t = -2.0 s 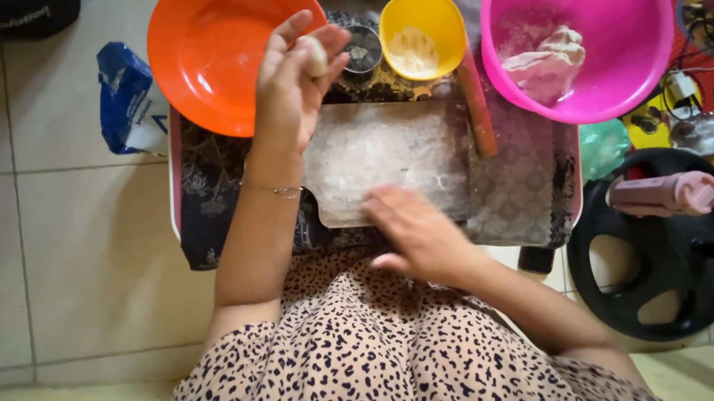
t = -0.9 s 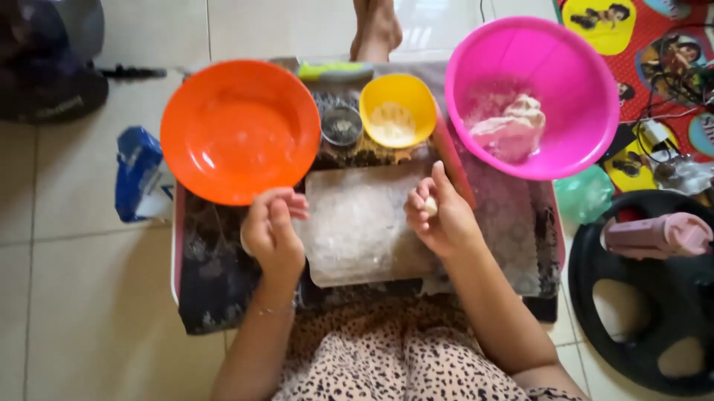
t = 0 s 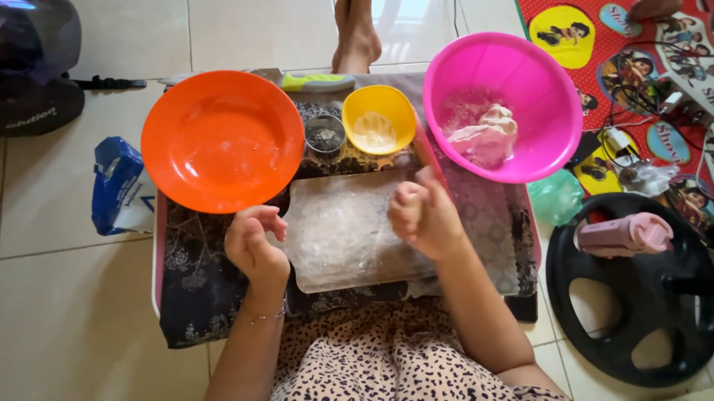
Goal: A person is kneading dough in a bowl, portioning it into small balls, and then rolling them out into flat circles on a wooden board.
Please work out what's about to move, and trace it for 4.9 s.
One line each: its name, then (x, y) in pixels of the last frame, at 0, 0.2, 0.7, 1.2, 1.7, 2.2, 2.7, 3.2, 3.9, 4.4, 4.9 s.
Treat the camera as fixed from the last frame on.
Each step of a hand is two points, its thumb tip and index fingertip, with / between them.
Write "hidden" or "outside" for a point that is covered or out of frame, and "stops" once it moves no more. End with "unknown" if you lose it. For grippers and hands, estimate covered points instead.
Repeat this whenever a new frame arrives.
small piece of dough: (411, 200) (404, 206) (416, 203) (411, 205) (406, 206) (408, 205) (411, 204) (389, 208) (355, 215) (328, 220) hidden
wooden rolling pin: (430, 162) (430, 162) (430, 162) (430, 162) (430, 162) (430, 162) (430, 162) (430, 162) (430, 162) (426, 165) (451, 188)
left hand: (250, 215)/(278, 208) (250, 214)/(273, 208) (244, 214)/(268, 209) (242, 213)/(268, 209) (242, 214)/(268, 210) (238, 213)/(265, 209) (241, 213)/(268, 209) (303, 224)/(310, 212) (296, 188)/(319, 225) (344, 228)/(337, 198) (348, 242)/(340, 216)
right hand: (431, 172)/(415, 203) (393, 202)/(387, 193) (410, 184)/(399, 187) (455, 172)/(435, 216) (412, 184)/(398, 186) (433, 174)/(419, 204) (424, 172)/(402, 195) (427, 170)/(381, 197) (413, 205)/(413, 191) (428, 195)/(449, 202) (476, 223)/(469, 224)

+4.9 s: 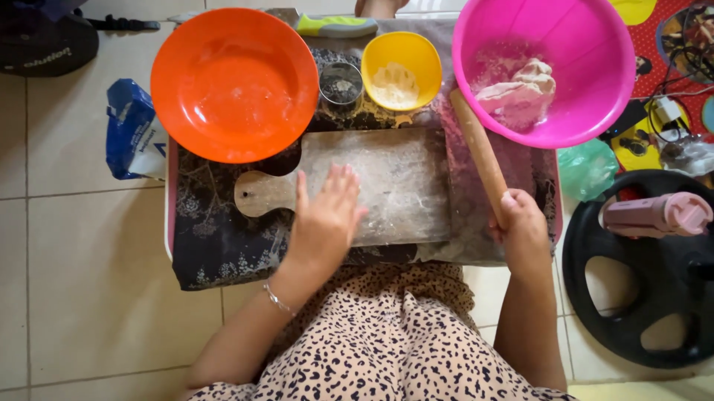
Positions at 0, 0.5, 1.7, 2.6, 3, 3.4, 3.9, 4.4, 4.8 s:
small piece of dough: hidden hidden hidden (352, 189) (347, 188) (358, 173) (368, 159) (377, 154) (375, 173)
wooden rolling pin: (482, 156) (471, 153) (596, 71) (453, 116) (418, 152) (423, 135) stops
left hand: (365, 207)/(359, 179) (385, 218)/(372, 183) (568, 20)/(547, 30) (360, 201)/(340, 184) (350, 202)/(343, 176) (365, 182)/(360, 168) (366, 150)/(367, 138) (373, 165)/(373, 181) (375, 180)/(372, 193)
right hand: (506, 196)/(498, 197) (502, 195)/(485, 190) (585, 137)/(589, 131) (478, 182)/(472, 159) (454, 193)/(459, 165) (450, 171)/(467, 142) (381, 159)/(394, 177) (376, 152)/(380, 177) (377, 158)/(394, 196)

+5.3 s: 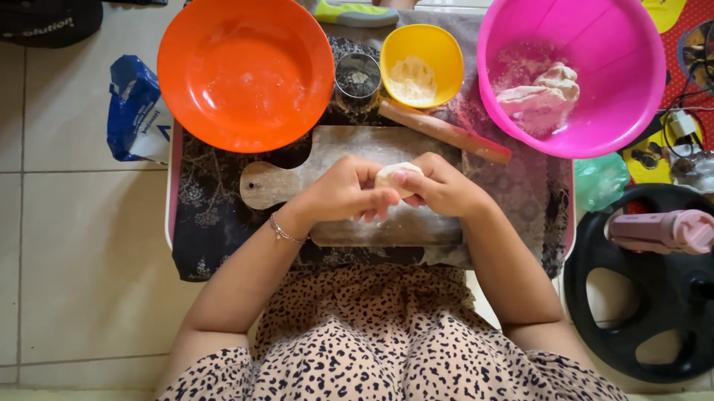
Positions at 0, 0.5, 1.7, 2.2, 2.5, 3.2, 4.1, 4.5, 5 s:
small piece of dough: (398, 179) (402, 182) (398, 175) (399, 179) (396, 180) (396, 187) (391, 180) (391, 165) (391, 161)
left hand: (398, 194)/(384, 211) (398, 201)/(394, 208) (383, 182)/(387, 170) (388, 189)/(391, 170) (383, 176)/(387, 169) (386, 174)/(386, 177) (385, 165)/(383, 167) (385, 172)/(381, 142) (377, 161)/(374, 144)
right hand: (393, 178)/(417, 210) (396, 177)/(411, 204) (396, 192)/(411, 212) (394, 194)/(404, 204) (390, 194)/(403, 206) (396, 179)/(404, 201) (399, 173)/(411, 201) (395, 171)/(402, 185) (394, 182)/(401, 183)

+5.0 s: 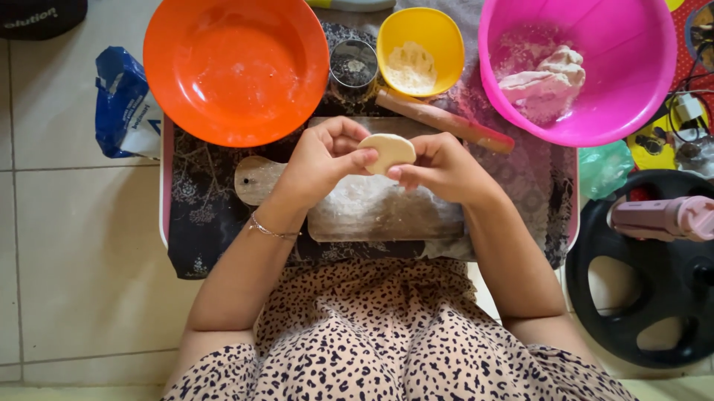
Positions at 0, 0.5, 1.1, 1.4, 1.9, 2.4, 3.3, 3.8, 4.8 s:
small piece of dough: (386, 154) (390, 151) (366, 152) (363, 179) (336, 175) (339, 173) (354, 171) (334, 171) (334, 171)
wooden rolling pin: (445, 120) (445, 120) (445, 120) (445, 120) (437, 122) (439, 131) (459, 140) (376, 165) (350, 173)
left hand: (372, 154)/(369, 137) (375, 158)/(373, 150) (367, 157)/(369, 132) (360, 185)/(360, 155) (341, 180)/(327, 154) (392, 217)/(358, 166) (383, 216)/(352, 157) (316, 194)/(329, 179) (319, 146)/(289, 98)
right hand: (390, 175)/(398, 176) (390, 177)/(398, 184) (421, 153)/(412, 144) (448, 142)/(460, 119) (451, 135)/(456, 115) (459, 157)/(468, 129) (475, 168)/(484, 142) (405, 178)/(400, 155) (385, 146)/(393, 109)

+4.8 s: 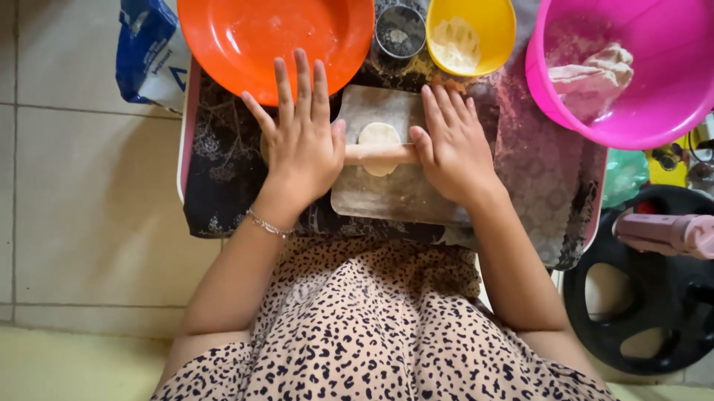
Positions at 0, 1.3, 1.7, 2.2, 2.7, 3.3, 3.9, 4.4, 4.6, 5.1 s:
wooden rolling pin: (377, 155) (377, 164) (376, 163) (377, 167) (377, 174) (379, 187) (380, 198) (373, 174) (376, 170) (377, 163)
left hand: (342, 120)/(318, 61) (347, 144)/(323, 87) (346, 138)/(321, 80) (346, 146)/(322, 90) (346, 159)/(324, 103) (356, 190)/(338, 137) (356, 211)/(343, 186) (357, 182)/(346, 128) (359, 140)/(338, 86) (356, 137)/(334, 80)
right hand: (415, 129)/(429, 88) (414, 149)/(424, 107) (413, 144)/(424, 102) (412, 152)/(426, 107) (412, 166)/(425, 121) (413, 191)/(428, 146) (417, 216)/(424, 178) (407, 160)/(415, 143) (406, 134)/(421, 113) (400, 125)/(412, 82)

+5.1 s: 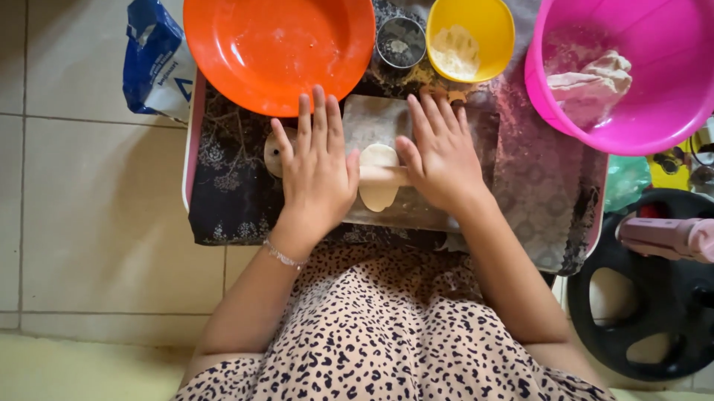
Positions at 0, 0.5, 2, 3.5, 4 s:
wooden rolling pin: (377, 176) (379, 169) (379, 195) (377, 160) (378, 179)
left hand: (356, 151)/(334, 97) (358, 140)/(336, 83) (362, 198)/(345, 146) (350, 140)/(334, 73) (361, 183)/(339, 128)
right hand: (400, 139)/(411, 97) (405, 127)/(418, 89) (401, 185)/(420, 134) (403, 130)/(422, 87) (410, 169)/(424, 122)

